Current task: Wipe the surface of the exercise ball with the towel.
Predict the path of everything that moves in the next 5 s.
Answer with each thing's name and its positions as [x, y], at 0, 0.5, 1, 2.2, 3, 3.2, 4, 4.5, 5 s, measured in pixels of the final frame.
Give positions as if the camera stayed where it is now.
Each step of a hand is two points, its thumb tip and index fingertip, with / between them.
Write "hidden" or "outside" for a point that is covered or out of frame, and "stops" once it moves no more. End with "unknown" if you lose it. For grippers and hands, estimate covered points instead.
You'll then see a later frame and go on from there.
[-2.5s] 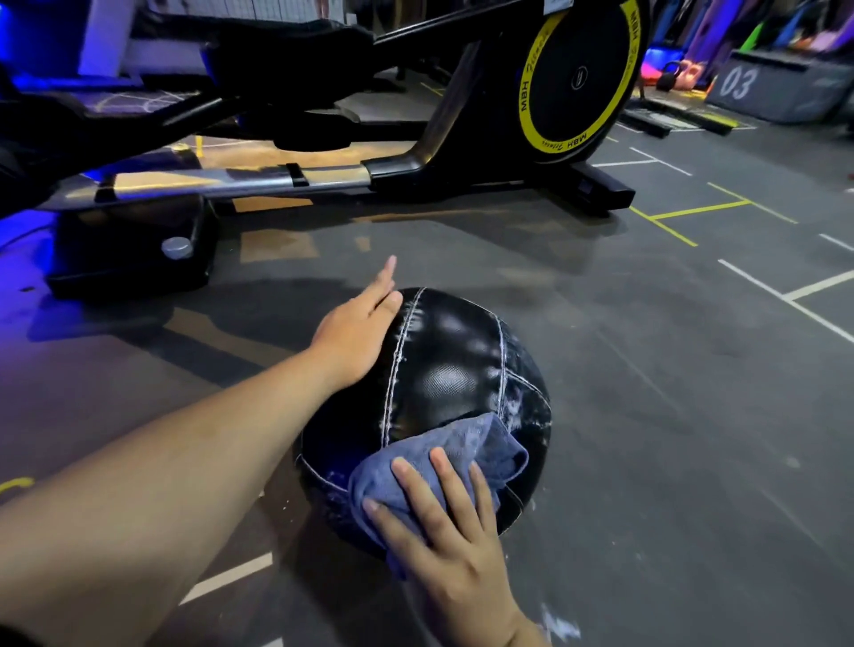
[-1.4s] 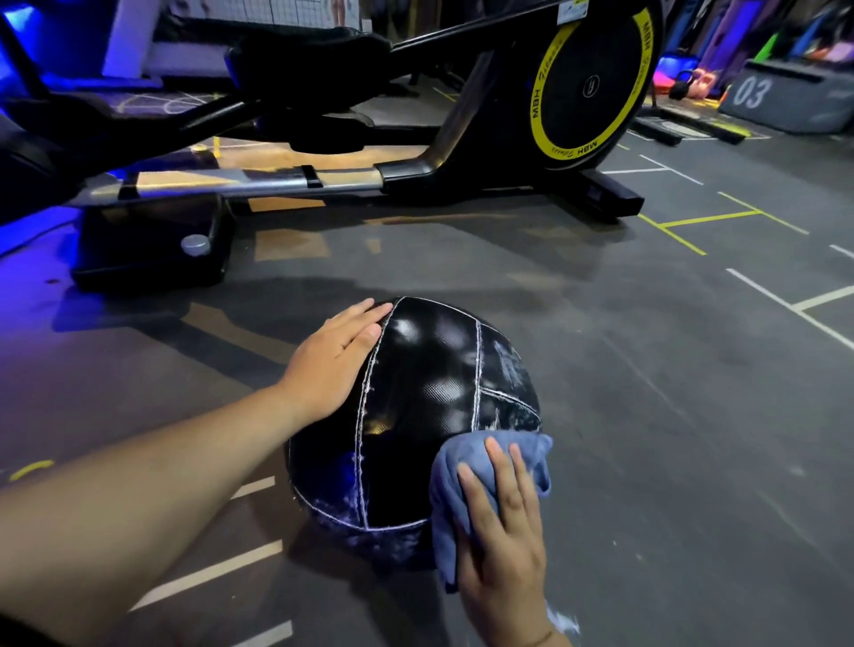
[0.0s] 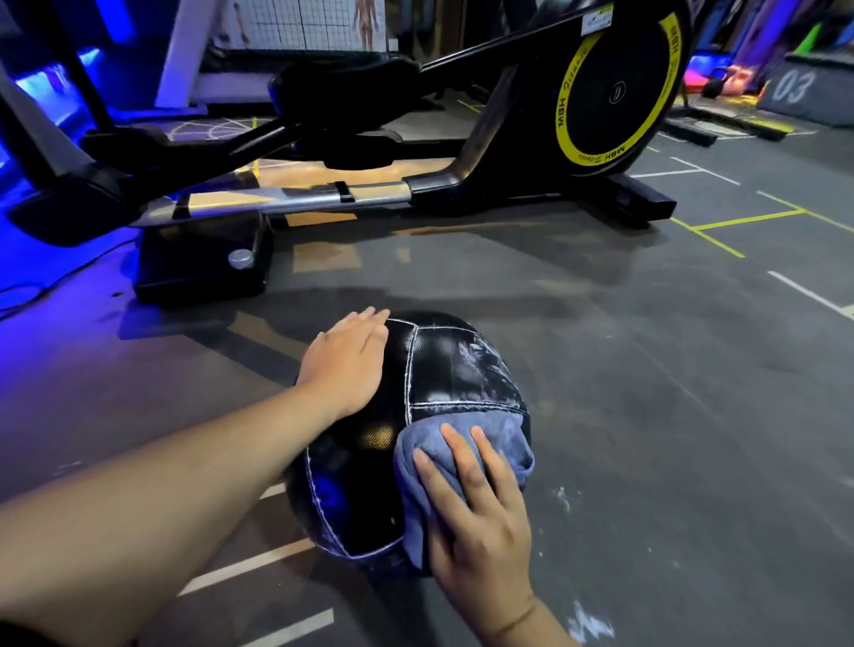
black medicine ball: [407, 438] [404, 455] [410, 458] [369, 466] [391, 473] [388, 469] [390, 464] [383, 446] [377, 452]
blue towel: [460, 460] [420, 350] [426, 345] [432, 378] [481, 352] [472, 354] [461, 370] [408, 459] [446, 473]
left hand: [375, 323]/[385, 307] [367, 330]/[382, 313] [396, 334]/[384, 303] [329, 346]/[351, 324] [416, 363]/[415, 330] [404, 350]/[406, 326] [394, 332]/[410, 321] [380, 316]/[396, 313] [365, 320]/[388, 314]
right hand: [437, 481]/[418, 444] [419, 355]/[399, 330] [399, 342]/[418, 308] [435, 368]/[439, 335] [481, 348]/[471, 335] [474, 350]/[463, 337] [466, 345]/[449, 331] [374, 483]/[367, 432] [453, 486]/[434, 450]

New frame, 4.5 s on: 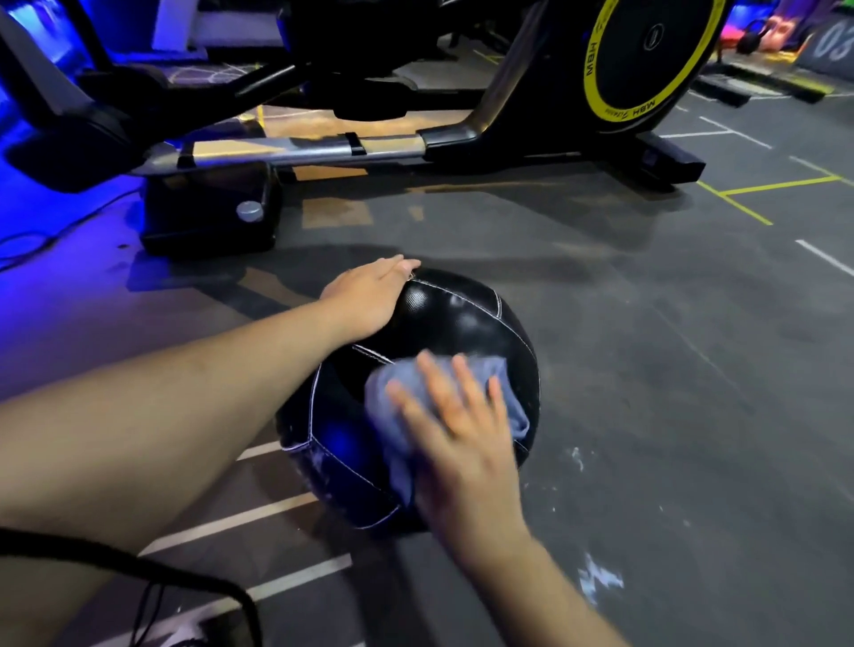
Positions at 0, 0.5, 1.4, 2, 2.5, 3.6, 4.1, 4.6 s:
black medicine ball: [407, 398] [402, 403] [411, 403] [408, 410] [403, 408] [346, 389] [378, 361] [411, 342]
blue towel: [440, 407] [478, 423] [494, 427] [502, 392] [479, 365] [371, 243] [438, 244] [425, 373]
left hand: [408, 263]/[422, 262] [392, 267]/[413, 263] [408, 264]/[423, 264] [403, 272]/[419, 266] [404, 275]/[420, 268] [307, 341]/[319, 285] [380, 273]/[384, 235] [435, 235]/[431, 219]
right hand: [405, 430]/[398, 379] [485, 435]/[466, 399] [502, 437]/[481, 413] [542, 370]/[529, 363] [405, 411]/[461, 350] [355, 261]/[364, 235] [429, 247]/[440, 238] [417, 369]/[422, 364]

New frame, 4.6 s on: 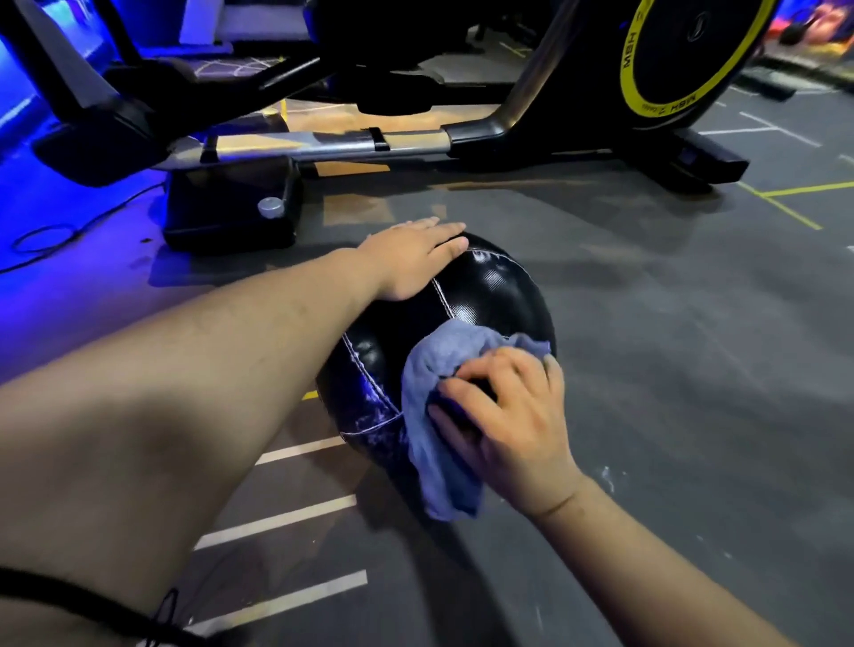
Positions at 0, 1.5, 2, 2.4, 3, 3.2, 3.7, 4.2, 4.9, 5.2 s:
black medicine ball: [436, 354] [474, 295] [480, 288] [464, 289] [463, 292] [468, 293] [467, 296] [467, 295] [467, 295] [478, 289]
blue towel: [454, 394] [520, 234] [529, 262] [537, 246] [542, 252] [558, 268] [520, 264] [529, 282] [512, 236] [518, 218]
left hand: [467, 241]/[461, 223] [463, 199]/[475, 186] [461, 185]/[473, 177] [430, 191]/[442, 180] [429, 193]/[447, 184] [481, 173]/[486, 170] [489, 185]/[488, 181] [484, 180]/[486, 178] [464, 169]/[460, 152] [477, 159]/[464, 144]
right hand: [446, 389]/[451, 383] [510, 203]/[510, 180] [518, 278]/[505, 248] [516, 263]/[511, 234] [535, 239]/[534, 214] [553, 258]/[559, 232] [512, 258]/[508, 231] [508, 286]/[511, 258] [482, 212]/[475, 189] [505, 178]/[498, 177]

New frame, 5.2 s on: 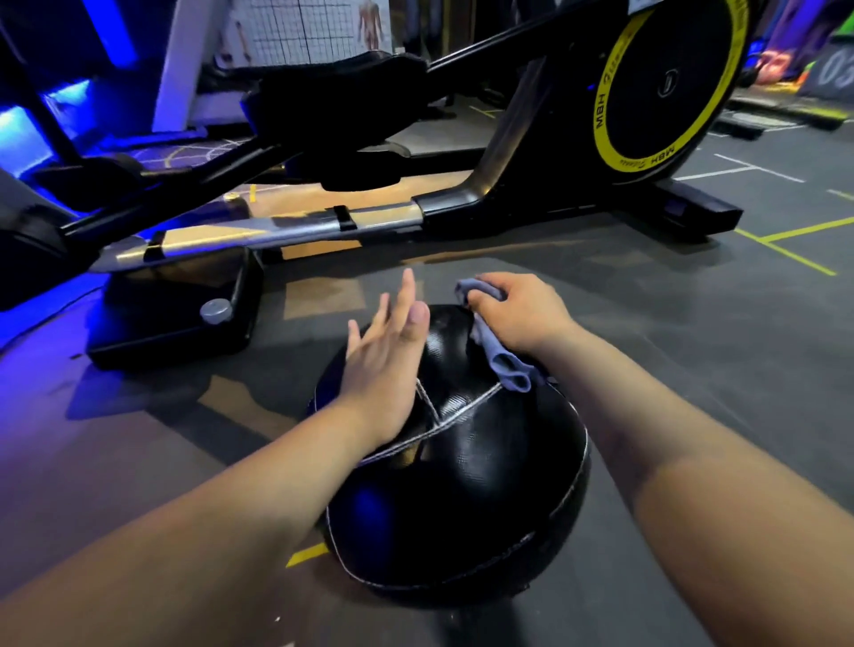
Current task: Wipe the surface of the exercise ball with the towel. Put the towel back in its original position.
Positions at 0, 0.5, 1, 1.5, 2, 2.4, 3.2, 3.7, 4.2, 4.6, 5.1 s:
black medicine ball: [450, 456] [454, 511] [474, 524] [511, 552] [506, 542] [504, 617] outside stops
blue towel: [496, 340] [504, 443] [531, 495] [533, 425] [582, 606] [624, 588] [497, 477] [503, 511] [584, 496] [602, 184] [652, 639]
left hand: [422, 305]/[413, 261] [409, 366]/[416, 314] [421, 335]/[418, 331] [461, 356]/[457, 339] [432, 350]/[420, 344] [445, 443]/[426, 459] [406, 400]/[386, 369] [497, 537]/[431, 456] [472, 480]/[442, 477] [275, 96]/[325, 27] [286, 589]/[320, 615]
right hand: [474, 292]/[465, 288] [486, 470]/[457, 430] [506, 557]/[466, 510] [485, 372]/[459, 356] outside/[500, 626] [619, 485]/[582, 467] [641, 409]/[646, 411] [605, 485]/[602, 472] [715, 309]/[707, 352] outside outside

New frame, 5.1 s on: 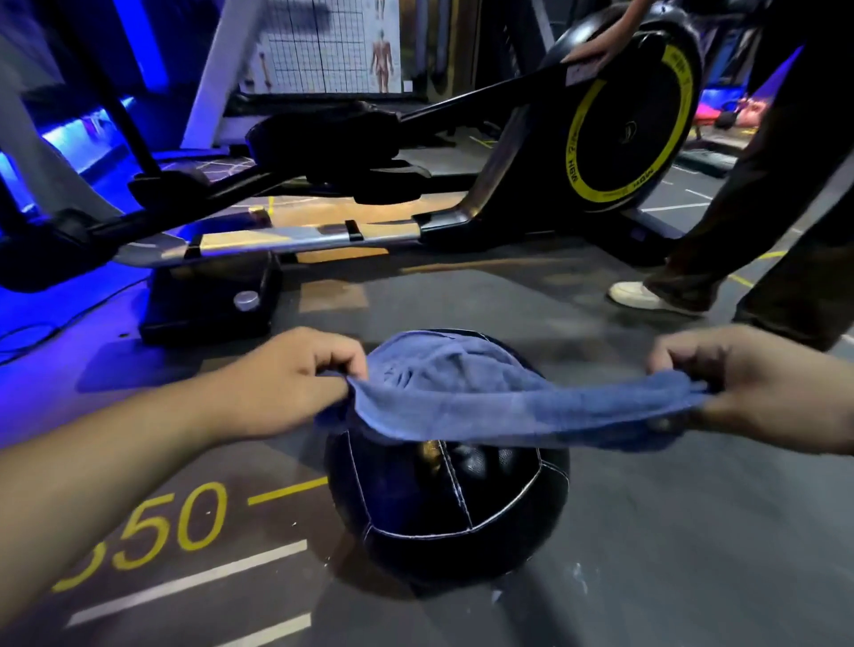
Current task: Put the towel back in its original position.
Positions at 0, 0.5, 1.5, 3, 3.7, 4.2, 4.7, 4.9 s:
blue towel: [494, 396] [454, 398] [519, 382] [464, 486] [481, 401] [546, 420] [457, 434] [554, 436]
left hand: [339, 385]/[354, 393] [376, 355]/[383, 333] [484, 285]/[512, 281] [426, 371]/[408, 340] [427, 365]/[412, 339] [424, 369]/[416, 345] [423, 372]/[424, 341] [408, 365]/[405, 344]
right hand: [651, 425]/[677, 409] [516, 341]/[534, 322] [523, 330]/[496, 323] [477, 507]/[449, 479] [463, 425]/[455, 402] [531, 370]/[532, 368] [472, 469]/[448, 436] [553, 421]/[541, 400]

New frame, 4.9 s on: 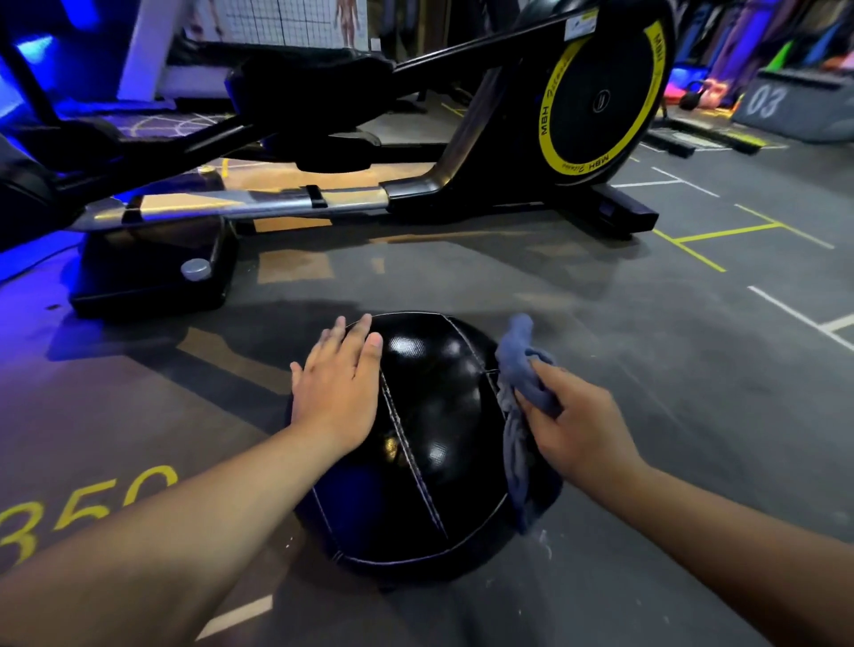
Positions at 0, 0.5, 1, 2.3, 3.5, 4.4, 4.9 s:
black medicine ball: [420, 446] [409, 463] [406, 472] [406, 472] [406, 472] [406, 472] hidden
blue towel: [526, 407] [558, 459] [510, 512] [432, 439] outside hidden hidden
left hand: [372, 334]/[370, 312] [406, 347]/[400, 332] [404, 515]/[402, 509] [446, 464]/[440, 397] outside/[789, 602] unknown
right hand: [525, 391]/[513, 370] [564, 369]/[525, 374] [557, 472]/[529, 402] [442, 404]/[418, 412] outside unknown

